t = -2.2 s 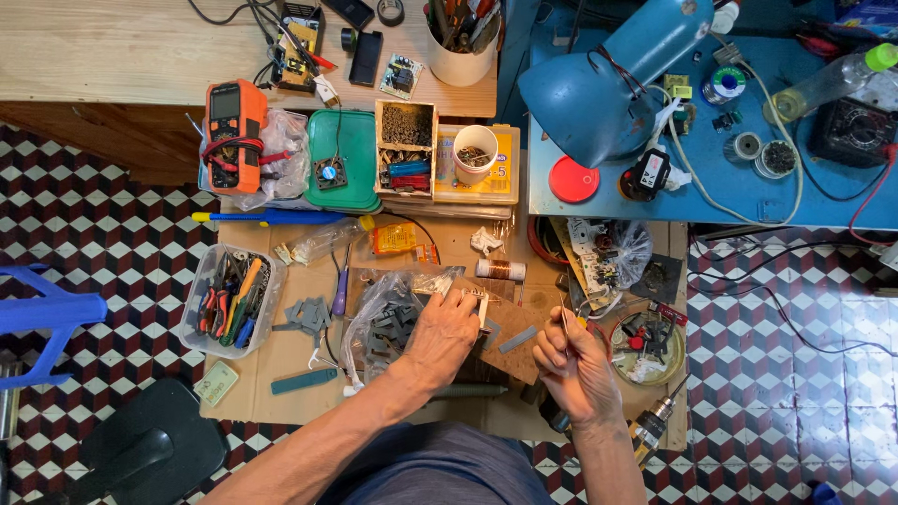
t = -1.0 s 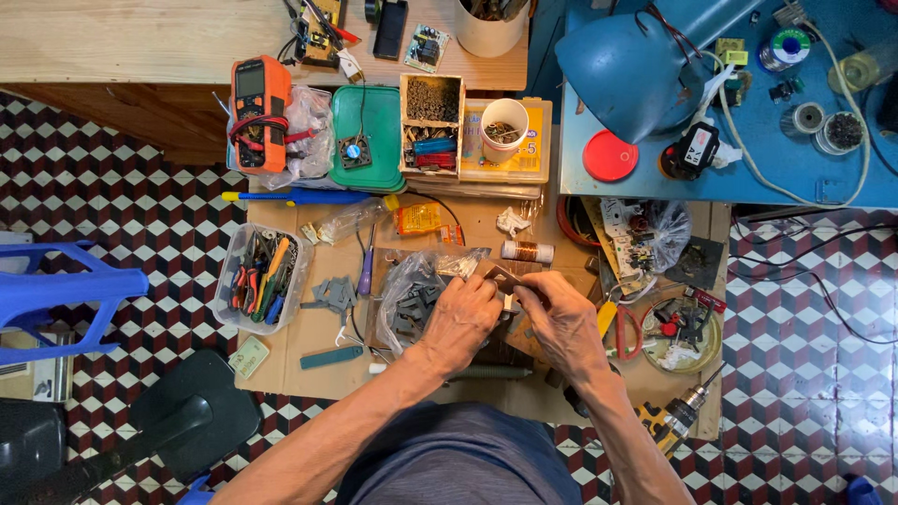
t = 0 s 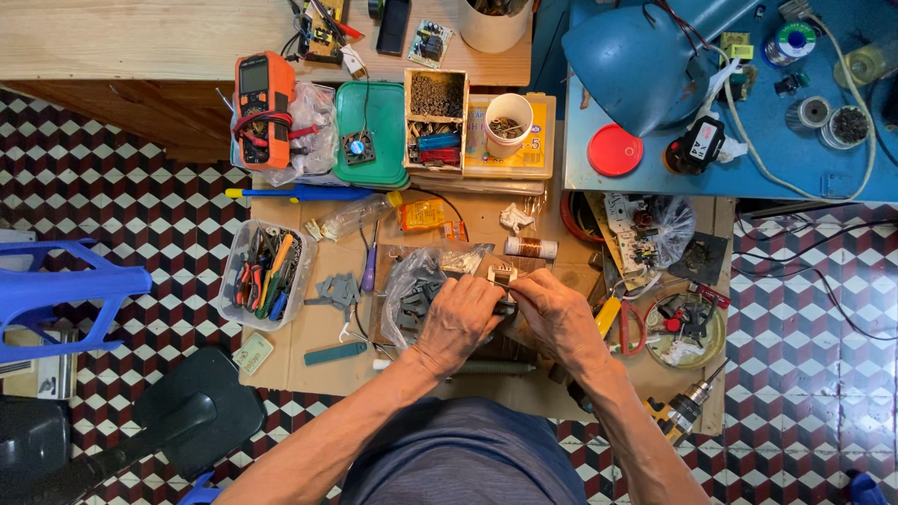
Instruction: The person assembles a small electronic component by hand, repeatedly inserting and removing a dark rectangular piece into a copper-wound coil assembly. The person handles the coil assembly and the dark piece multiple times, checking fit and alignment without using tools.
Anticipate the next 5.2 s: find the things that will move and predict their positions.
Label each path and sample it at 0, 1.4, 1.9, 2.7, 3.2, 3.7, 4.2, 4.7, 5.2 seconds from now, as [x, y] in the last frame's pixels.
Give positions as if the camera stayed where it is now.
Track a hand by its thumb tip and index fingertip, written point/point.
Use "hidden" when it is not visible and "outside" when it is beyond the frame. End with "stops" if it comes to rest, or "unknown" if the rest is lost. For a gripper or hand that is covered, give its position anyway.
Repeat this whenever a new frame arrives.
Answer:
copper-wound transformer coil assembly: [501, 285] [497, 288] [489, 280] [438, 287] [437, 282] [457, 291] [464, 288] [471, 292] [479, 292]
dark E-shaped lamination: [505, 286] [502, 305] [582, 312] [498, 291] [510, 303] [546, 317] [512, 301] [487, 297] [495, 297]
left hand: [495, 320]/[496, 296] [492, 321]/[492, 300] [489, 306]/[486, 289] [432, 292]/[440, 289] [429, 288]/[437, 287] [447, 295]/[457, 292] [451, 290]/[460, 290] [457, 295]/[467, 295] [463, 294]/[474, 292]
right hand: [515, 297]/[511, 285] [513, 320]/[509, 302] [559, 299]/[559, 282] [495, 310]/[518, 284] [518, 297]/[520, 296] [550, 305]/[553, 298] [528, 303]/[530, 293] [506, 299]/[510, 286] [508, 298]/[507, 287]

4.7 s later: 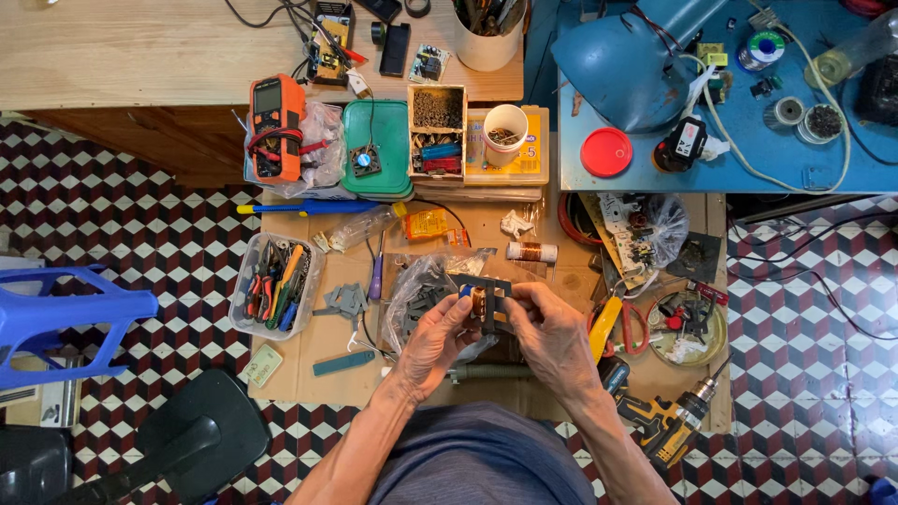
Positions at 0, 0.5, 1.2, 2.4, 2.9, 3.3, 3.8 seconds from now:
copper-wound transformer coil assembly: [477, 302] [484, 302] [489, 296] [514, 295] [477, 252] [413, 281] [402, 277]
left hand: [464, 304]/[473, 305] [469, 304]/[480, 303] [484, 306]/[482, 286] [519, 321]/[513, 303] [476, 283]/[476, 267] [413, 309]/[413, 289] [403, 305]/[403, 285]
right hand: [511, 305]/[514, 293] [512, 306]/[510, 296] [509, 316]/[507, 288] [514, 362]/[509, 345] [452, 347]/[446, 337] [429, 326]/[435, 313] [435, 334]/[442, 328]

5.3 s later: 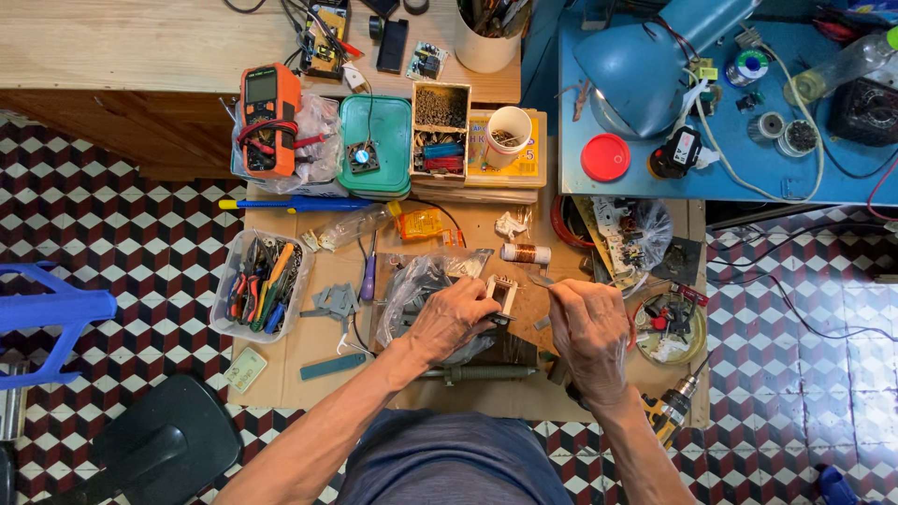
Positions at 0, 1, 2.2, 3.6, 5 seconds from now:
dark E-shaped lamination: [542, 282] [515, 297] hidden hidden hidden
left hand: [489, 327]/[495, 311] [488, 332]/[495, 311] [490, 331]/[495, 281] [492, 331]/[499, 277] [491, 333]/[491, 299]
right hand: [553, 293]/[557, 286] [523, 310]/[524, 297] [508, 312]/[507, 302] [507, 325]/[497, 306] [516, 321]/[510, 306]

